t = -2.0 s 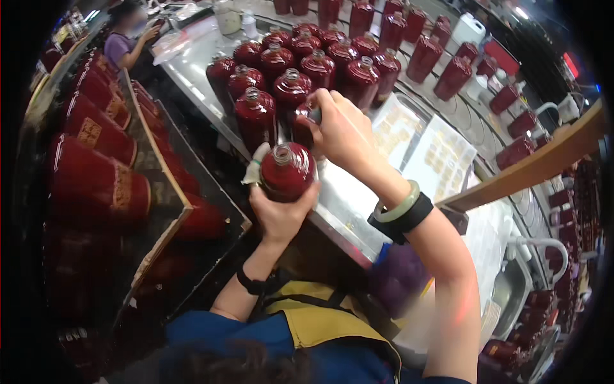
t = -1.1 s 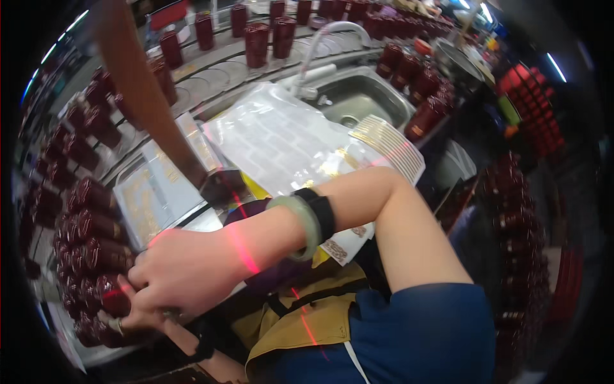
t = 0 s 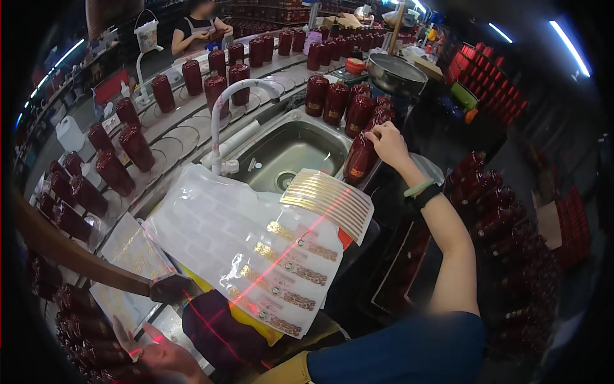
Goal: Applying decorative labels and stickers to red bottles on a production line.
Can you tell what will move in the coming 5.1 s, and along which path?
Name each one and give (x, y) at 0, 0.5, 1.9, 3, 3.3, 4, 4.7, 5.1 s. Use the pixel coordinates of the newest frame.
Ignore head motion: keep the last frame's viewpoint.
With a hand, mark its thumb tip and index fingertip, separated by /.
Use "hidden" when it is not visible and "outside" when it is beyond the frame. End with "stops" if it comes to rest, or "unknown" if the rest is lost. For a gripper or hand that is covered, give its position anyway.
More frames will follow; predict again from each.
red bottle with gold labels: hidden (381, 122) (236, 197) (199, 319) (192, 323) (195, 323) (194, 322) (198, 318)
thin gold sticker strip: hidden hidden hidden hidden hidden (337, 172) (327, 156) (267, 252)
left hand: (143, 327)/(124, 325) (152, 325)/(131, 315) (229, 305)/(174, 267) (177, 322)/(185, 311) (221, 348)/(168, 320) (225, 347)/(174, 327) (232, 345)/(179, 329) (232, 344)/(185, 328)
right hand: (366, 134)/(372, 133) (368, 96)/(378, 96) (247, 165)/(239, 161) (186, 307)/(184, 285) (208, 292)/(208, 285) (317, 164)/(324, 164) (318, 150)/(323, 152) (270, 251)/(275, 249)

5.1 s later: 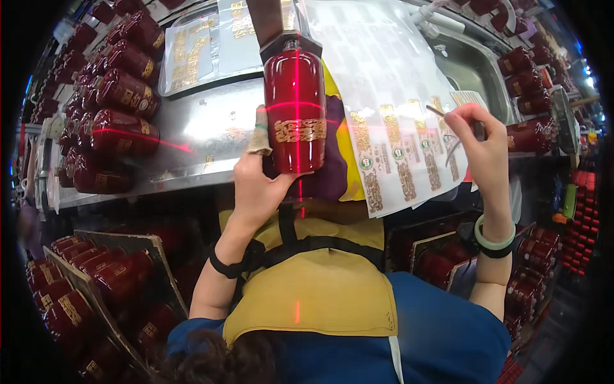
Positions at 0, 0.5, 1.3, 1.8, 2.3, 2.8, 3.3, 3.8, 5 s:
thin gold sticker strip: (441, 114) (306, 172) (312, 167) stops
left hand: (303, 167)/(268, 111) (292, 173)/(265, 122) (291, 164)/(266, 125) (279, 165)/(258, 132) (289, 167)/(281, 161) (288, 166)/(282, 162) (294, 175)/(270, 143) (283, 164)/(269, 126) (292, 170)/(288, 161)
right hand: (448, 117)/(449, 120) (308, 173)/(317, 172) (319, 166)/(329, 167) (317, 165)/(327, 166) (316, 166)/(329, 168) (328, 167)/(338, 168) (328, 171)/(336, 170) (329, 173)/(336, 172) (328, 165)/(335, 167)

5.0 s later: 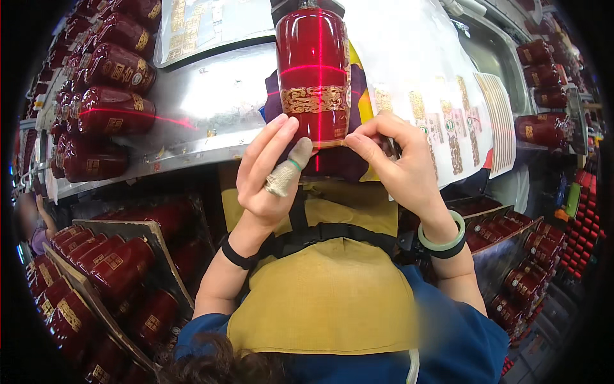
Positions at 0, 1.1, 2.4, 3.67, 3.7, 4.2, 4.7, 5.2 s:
left hand: (308, 145)/(304, 135) (304, 143)/(302, 130) (295, 143)/(287, 129) (311, 140)/(305, 124) (314, 139)/(306, 119) (297, 144)/(292, 129) (314, 139)/(313, 132) (296, 141)/(291, 127)

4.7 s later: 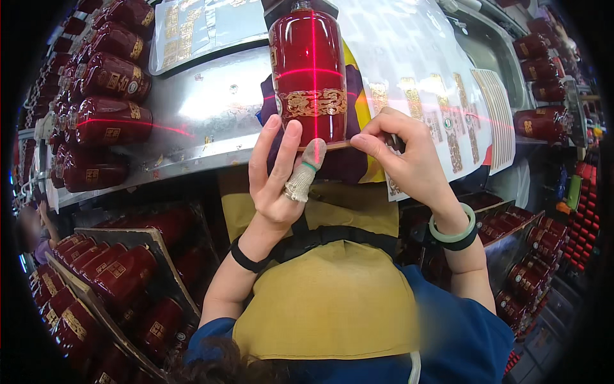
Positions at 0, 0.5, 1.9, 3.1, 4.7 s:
left hand: (312, 142)/(310, 135) (294, 145)/(287, 131) (303, 145)/(298, 129) (291, 148)/(286, 133) (307, 147)/(298, 129)
right hand: (353, 143)/(363, 140) (351, 146)/(361, 143) (354, 141)/(362, 139) (367, 145)/(377, 146) (341, 145)/(353, 144)

